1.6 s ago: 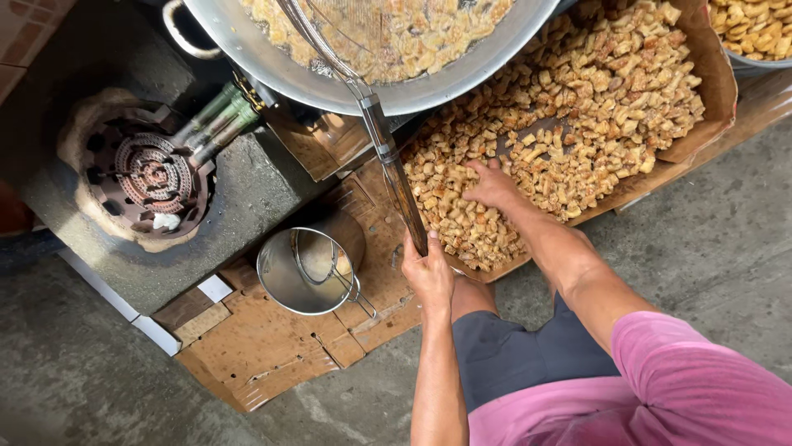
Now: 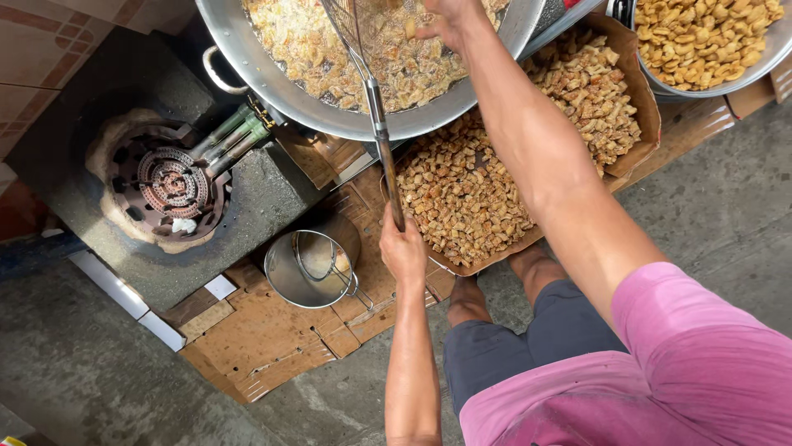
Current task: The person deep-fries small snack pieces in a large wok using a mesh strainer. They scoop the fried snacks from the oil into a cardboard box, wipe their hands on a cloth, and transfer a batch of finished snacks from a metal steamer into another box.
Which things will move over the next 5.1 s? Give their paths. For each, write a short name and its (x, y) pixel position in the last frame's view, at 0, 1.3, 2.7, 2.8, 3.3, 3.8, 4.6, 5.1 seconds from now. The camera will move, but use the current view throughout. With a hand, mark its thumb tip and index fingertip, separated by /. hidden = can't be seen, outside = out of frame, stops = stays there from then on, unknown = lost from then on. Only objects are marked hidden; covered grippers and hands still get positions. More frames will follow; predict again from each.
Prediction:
wire mesh strainer with long handle: (365, 50) (557, 205) (469, 247) (469, 247) (469, 247) hidden hidden hidden
left hand: (409, 216)/(391, 202) (520, 322)/(520, 332) outside outside outside outside outside outside
right hand: outside (536, 277)/(532, 273) (343, 439)/(330, 409) outside/(303, 428) outside outside outside outside

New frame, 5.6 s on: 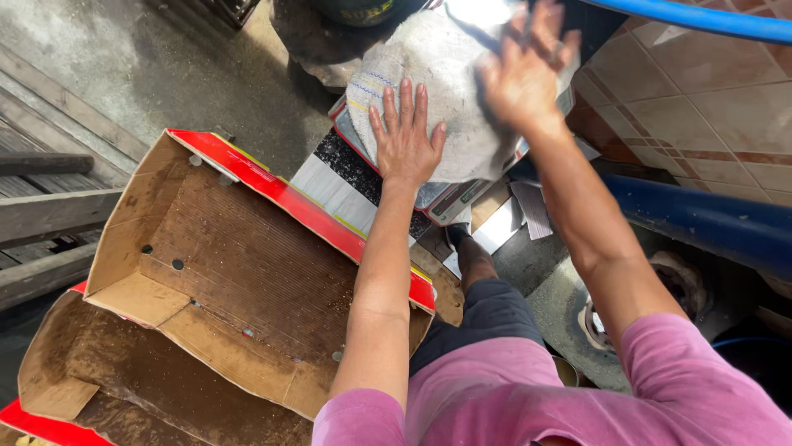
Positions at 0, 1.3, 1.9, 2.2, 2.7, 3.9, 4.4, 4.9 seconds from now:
white cloth: (445, 97) (428, 96) (438, 102) (434, 94) (431, 97) (417, 111) (432, 109) (437, 112)
left hand: (444, 127)/(422, 86) (433, 126)/(408, 87) (451, 121)/(416, 84) (359, 76)/(374, 57) (419, 98)/(395, 60) (400, 116)/(379, 78) (408, 121)/(393, 83) (421, 123)/(404, 83)
right hand: (478, 64)/(510, 17) (478, 72)/(487, 26) (433, 107)/(433, 63) (432, 99)/(431, 56) (427, 107)/(430, 64) (428, 115)/(436, 75) (457, 114)/(472, 69) (465, 108)/(484, 72)

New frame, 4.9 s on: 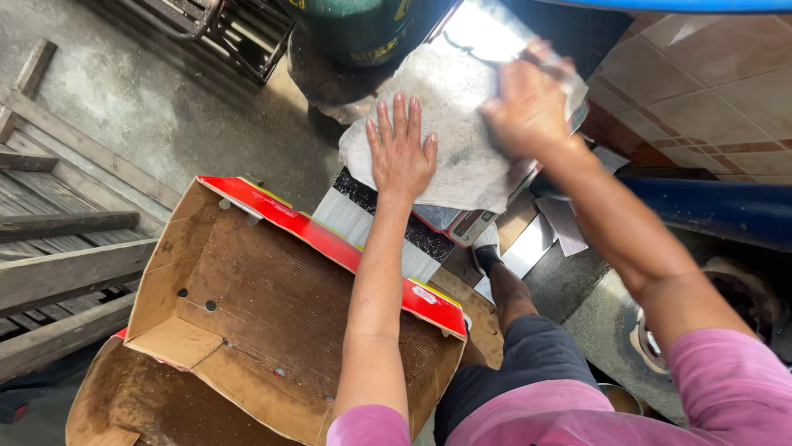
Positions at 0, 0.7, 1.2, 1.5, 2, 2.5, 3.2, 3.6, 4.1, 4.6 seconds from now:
white cloth: (452, 124) (438, 283) (438, 283) (438, 283) hidden hidden hidden hidden hidden hidden
left hand: (432, 132)/(411, 94) (478, 195)/(460, 158) (554, 390)/(558, 377) outside outside outside outside outside outside outside
right hand: (477, 112)/(492, 73) (589, 275)/(593, 255) outside outside outside outside outside outside outside outside

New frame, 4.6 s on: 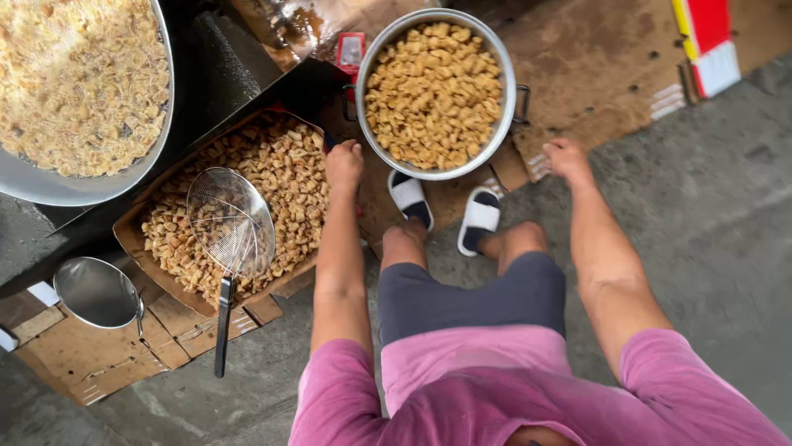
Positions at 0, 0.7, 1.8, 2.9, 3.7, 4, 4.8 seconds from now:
perforated metal steamer pot with black handles: (436, 94) (445, 123) (317, 314) (171, 440) outside outside outside
batch of golden fried snacks: (433, 95) (441, 122) (303, 331) outside outside outside outside
left hand: (360, 146)/(356, 142) (357, 140)/(350, 136) (250, 385)/(251, 380) outside outside outside outside
right hand: (546, 144)/(547, 144) (533, 119)/(530, 125) (396, 215)/(405, 214) (116, 366)/(127, 354) outside outside outside

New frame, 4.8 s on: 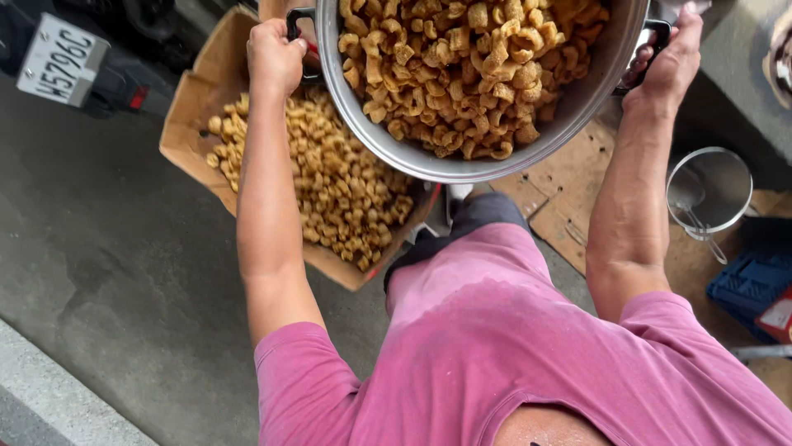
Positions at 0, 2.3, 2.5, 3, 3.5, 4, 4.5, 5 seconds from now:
perforated metal steamer pot with black handles: (480, 56) (567, 94) (592, 155) (536, 301) (509, 344) (509, 439) outside outside
batch of golden fried snacks: (468, 64) (451, 146) (451, 146) (451, 146) (451, 146) (451, 146) hidden hidden
left hand: (299, 42)/(297, 38) (347, 26)/(348, 37) (411, 94)/(413, 73) (405, 255)/(395, 239) (392, 301)/(384, 287) (424, 356)/(421, 341) outside outside
right hand: (695, 6)/(669, 39) (773, 128)/(765, 118) (778, 193)/(771, 187) (668, 338)/(675, 326) (623, 371)/(635, 362) outside outside outside

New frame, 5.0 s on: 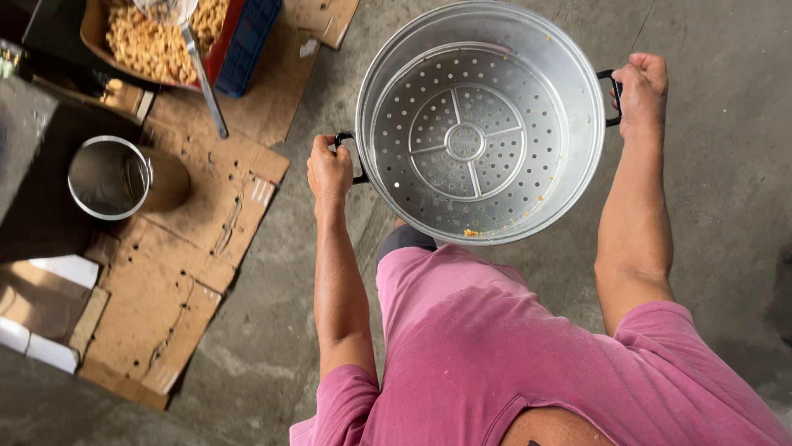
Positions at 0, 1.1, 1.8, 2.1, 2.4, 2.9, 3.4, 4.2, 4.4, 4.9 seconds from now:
perforated metal steamer pot with black handles: (479, 124) outside outside outside outside outside outside stops
left hand: (339, 147)/(332, 139) outside outside outside outside outside outside outside (437, 6)/(403, 21) (334, 103)/(306, 124)
right hand: (619, 73)/(631, 58) outside outside outside outside outside outside outside outside (287, 46)/(274, 32)

